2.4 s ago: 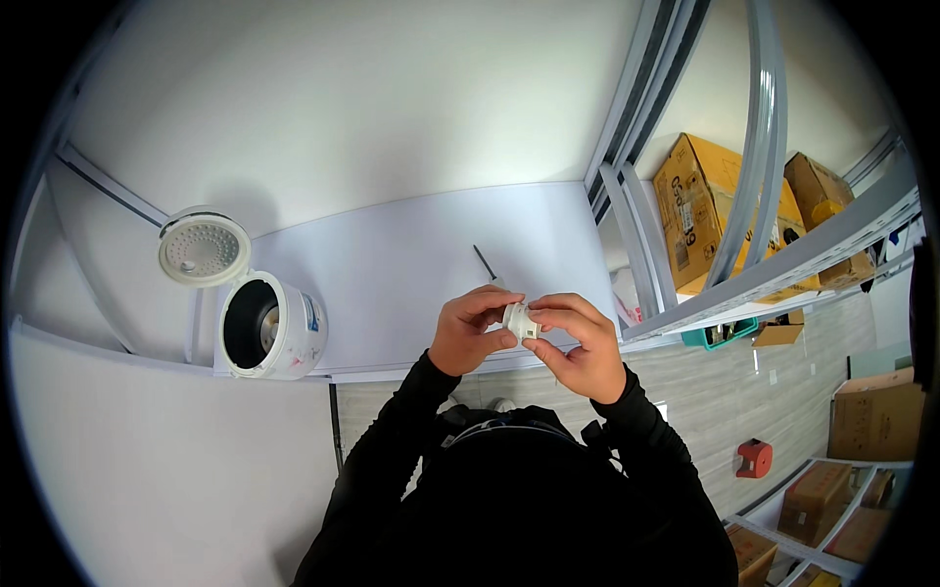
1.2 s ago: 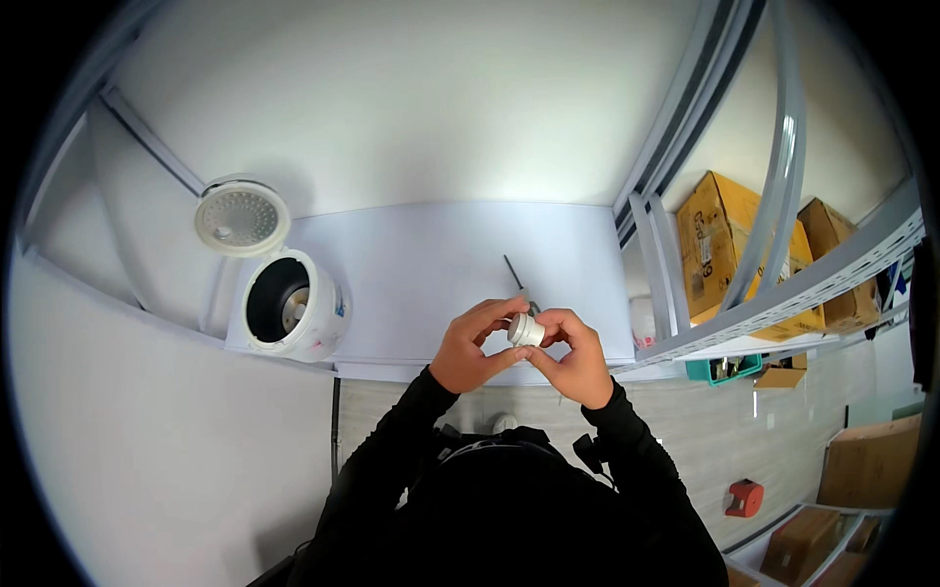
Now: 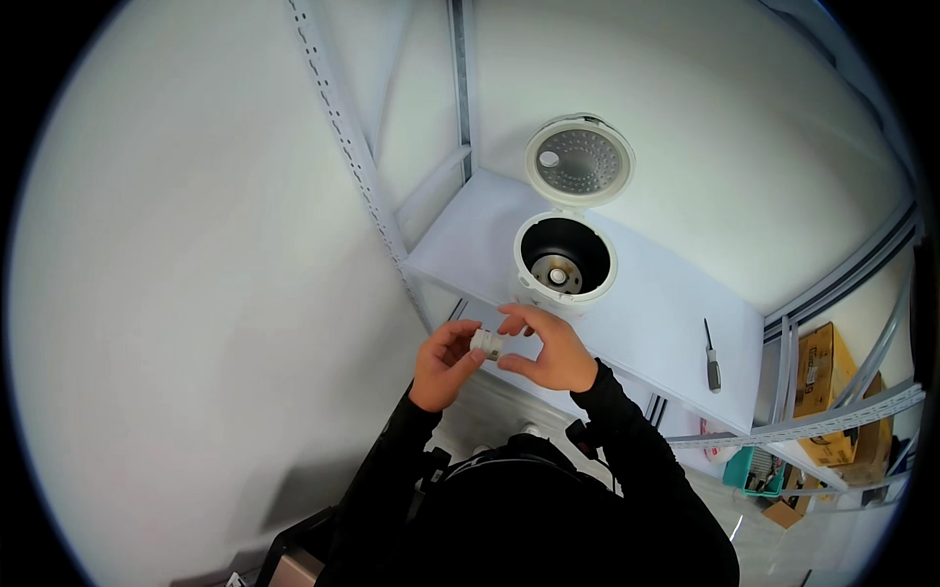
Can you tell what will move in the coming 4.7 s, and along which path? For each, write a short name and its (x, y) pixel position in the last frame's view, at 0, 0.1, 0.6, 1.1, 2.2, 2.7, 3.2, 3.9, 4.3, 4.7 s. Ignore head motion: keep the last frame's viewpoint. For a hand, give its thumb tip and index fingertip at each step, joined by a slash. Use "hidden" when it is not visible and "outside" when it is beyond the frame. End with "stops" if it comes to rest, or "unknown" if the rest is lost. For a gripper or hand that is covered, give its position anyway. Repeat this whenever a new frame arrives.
white rice cooker body: (564, 261) (564, 261) (572, 262) (602, 255) (569, 146) stops
hinged rice cooker lid: (579, 161) (579, 161) (573, 162) (562, 170) (582, 185) (597, 203) stops
white steam valve cap: (486, 343) (479, 339) (521, 309) (526, 255) (535, 191) (556, 217) (565, 229) stops
left hand: (478, 353)/(476, 324) (471, 343)/(471, 319) (510, 306)/(516, 290) (513, 247)/(518, 237) (526, 190)/(535, 180) (545, 222)/(558, 204) (558, 245)/(567, 216) (563, 241)/(565, 215) (557, 240)/(571, 206) (561, 238)/(571, 216)
right hand: (502, 361)/(499, 318) (510, 328)/(517, 291) (562, 311)/(557, 291) (615, 313)/(610, 301) (526, 220)/(569, 191) (551, 247)/(587, 217) (551, 255)/(579, 229) stops

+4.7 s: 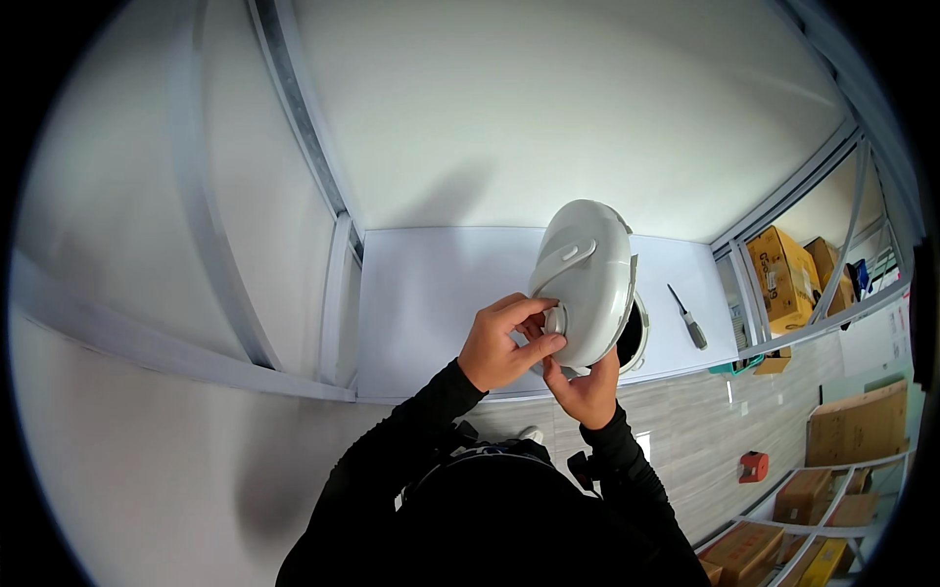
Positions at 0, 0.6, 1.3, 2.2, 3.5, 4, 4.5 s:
hinged rice cooker lid: (586, 282) (585, 281) (578, 279) (558, 253) (532, 243) stops
white steam valve cap: (555, 320) (556, 317) (548, 315) hidden hidden hidden (530, 285)
left hand: (556, 340)/(554, 305) (554, 333)/(556, 301) (547, 337)/(548, 297) (530, 318)/(518, 257) (527, 324)/(494, 255) (528, 326)/(483, 253) (516, 335)/(456, 288)
right hand: (549, 359)/(574, 319) (551, 360)/(576, 317) (539, 361)/(568, 312) (506, 325)/(546, 270) (509, 347)/(535, 277) (518, 350)/(549, 279) (590, 346)/(624, 283)

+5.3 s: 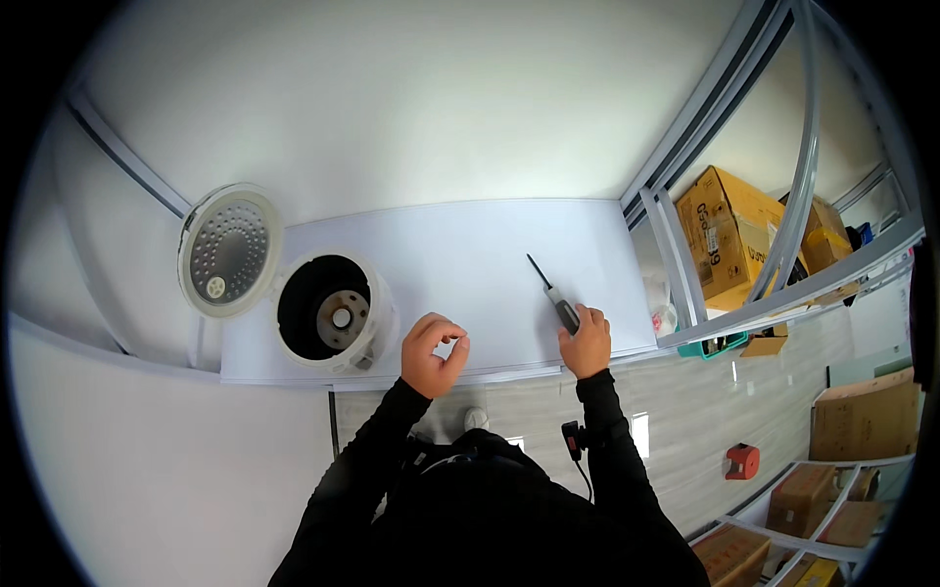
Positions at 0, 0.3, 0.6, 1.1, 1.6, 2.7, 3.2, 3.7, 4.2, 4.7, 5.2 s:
gray-handled screwdriver: (557, 298) (554, 298) (543, 294) (414, 289) (326, 300) (325, 296) (337, 288) (434, 277) (425, 300) (417, 302) (415, 307)
left hand: (463, 338)/(460, 338) (469, 348)/(467, 347) (442, 343)/(440, 340) (328, 340)/(309, 330) (317, 341)/(300, 333) (318, 340)/(297, 331) (317, 340)/(298, 330) (340, 335)/(330, 326) (369, 340)/(362, 337) (364, 356)/(358, 355) (333, 348)/(327, 349)
right hand: (564, 330)/(578, 306) (558, 330)/(571, 305) (553, 313)/(562, 294) (438, 293)/(446, 256) (333, 304)/(341, 276) (327, 300)/(340, 271) (347, 301)/(357, 270) (439, 307)/(430, 297) (428, 341)/(420, 323) (419, 351)/(411, 312) (420, 315)/(424, 288)

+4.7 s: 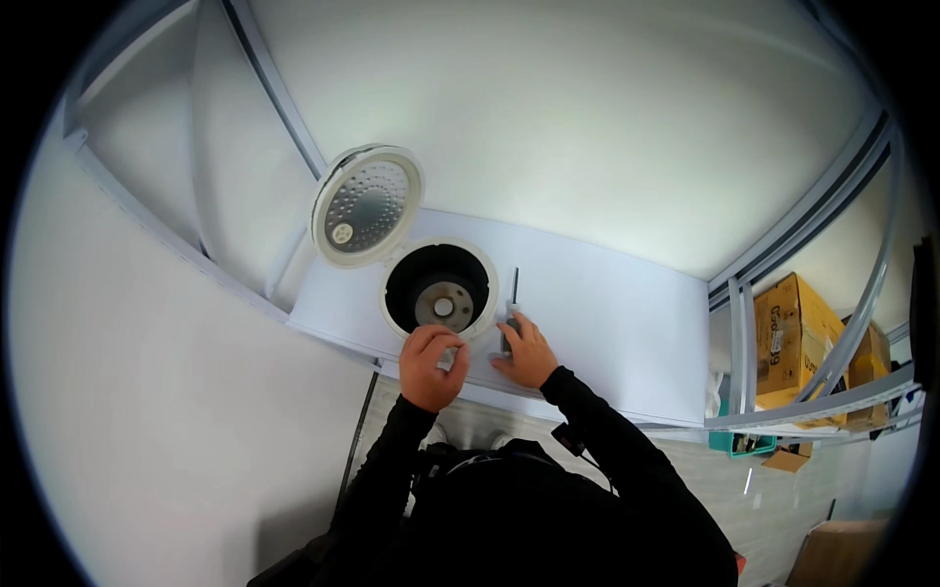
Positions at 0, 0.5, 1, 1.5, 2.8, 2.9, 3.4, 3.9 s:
hinged rice cooker lid: (367, 205) (367, 205) (367, 205) (370, 206) (418, 247) (416, 245) (378, 215) (361, 204)
white steam valve cap: (342, 233) (342, 233) (342, 233) hidden (387, 255) (384, 252) (352, 238) (324, 245)
left hand: (461, 348)/(457, 345) (437, 330)/(433, 329) (354, 274)/(332, 258) (363, 251)/(346, 207) (385, 260)/(396, 244) (381, 257)/(392, 241) (338, 238)/(355, 225) (303, 243)/(327, 229)
right hand: (496, 362)/(501, 324) (516, 329)/(526, 306) (435, 305)/(445, 280) (377, 292)/(393, 266) (396, 282)/(434, 253) (392, 279)/(429, 250) (348, 266)/(397, 216) (325, 280)/(362, 218)

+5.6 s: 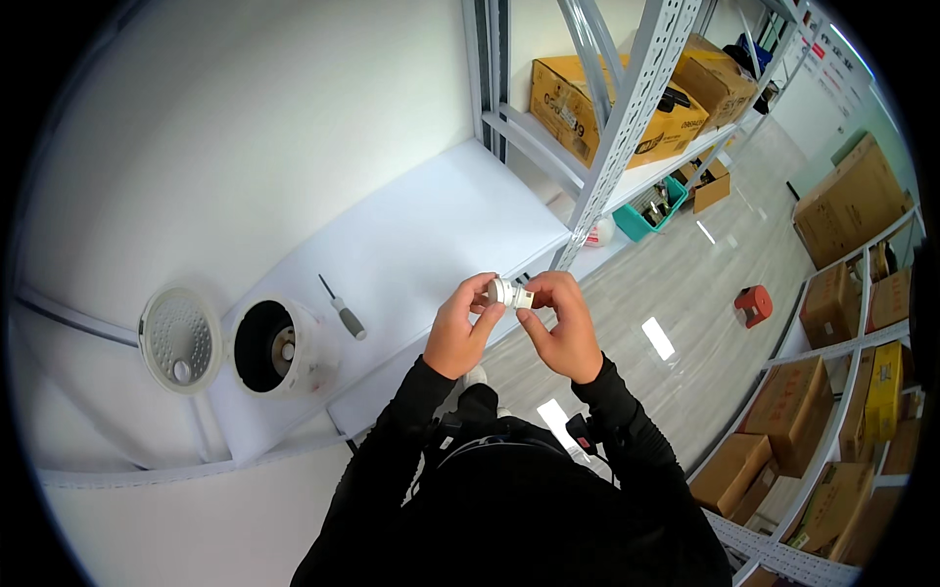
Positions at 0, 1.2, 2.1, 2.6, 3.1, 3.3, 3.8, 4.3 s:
white steam valve cap: (501, 292) (491, 239) stops
small white valve insert: (523, 298) (524, 228) stops
gray-handled screwdriver: (344, 311) (344, 311) (344, 311) (344, 311) (345, 309) (348, 308) (348, 307) (404, 286)
left hand: (499, 306)/(490, 277) (499, 255)/(490, 246) (459, 267)/(440, 261) (400, 323)/(388, 319) (383, 325)/(365, 314) (384, 327)/(374, 316) (386, 325)/(379, 315) (441, 338)/(421, 304)
right hand: (522, 314)/(529, 287) (525, 246)/(523, 229) (518, 250)/(511, 209) (488, 240)/(476, 204) (414, 296)/(404, 275) (414, 306)/(407, 286) (430, 308)/(428, 288) (416, 306)/(407, 294)

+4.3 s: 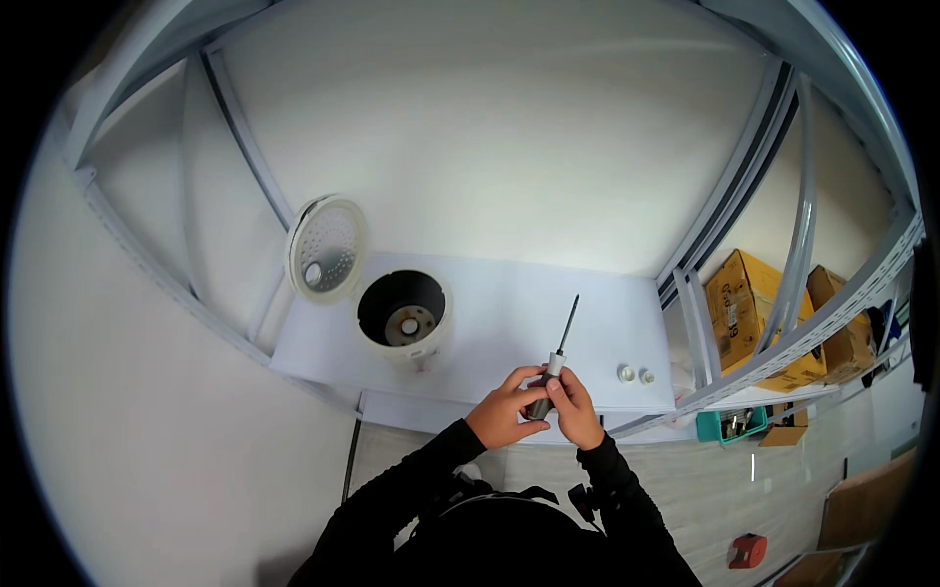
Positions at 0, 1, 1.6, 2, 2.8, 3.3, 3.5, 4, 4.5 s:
hinged rice cooker lid: (326, 249) (326, 249) (329, 242) (331, 244) (332, 248) (332, 249) (332, 249) (335, 250) (345, 254)
gray-handled screwdriver: (554, 368) (451, 353) (267, 244) (262, 236) (292, 191) (311, 181) (323, 180) (344, 191) (298, 199)
left hand: (545, 424)/(552, 390) (345, 336)/(324, 323) (330, 274)/(307, 230) (330, 280)/(309, 235) (334, 287)/(311, 241) (333, 288)/(312, 242) (330, 286)/(310, 243) (334, 289)/(313, 245) (348, 297)/(323, 245)
right hand: (545, 387)/(541, 371) (457, 372)/(488, 342) (273, 294)/(308, 240) (269, 285)/(304, 234) (294, 187)/(322, 170) (315, 157)/(341, 158) (328, 155)/(354, 156) (356, 167)/(375, 170) (278, 211)/(311, 183)

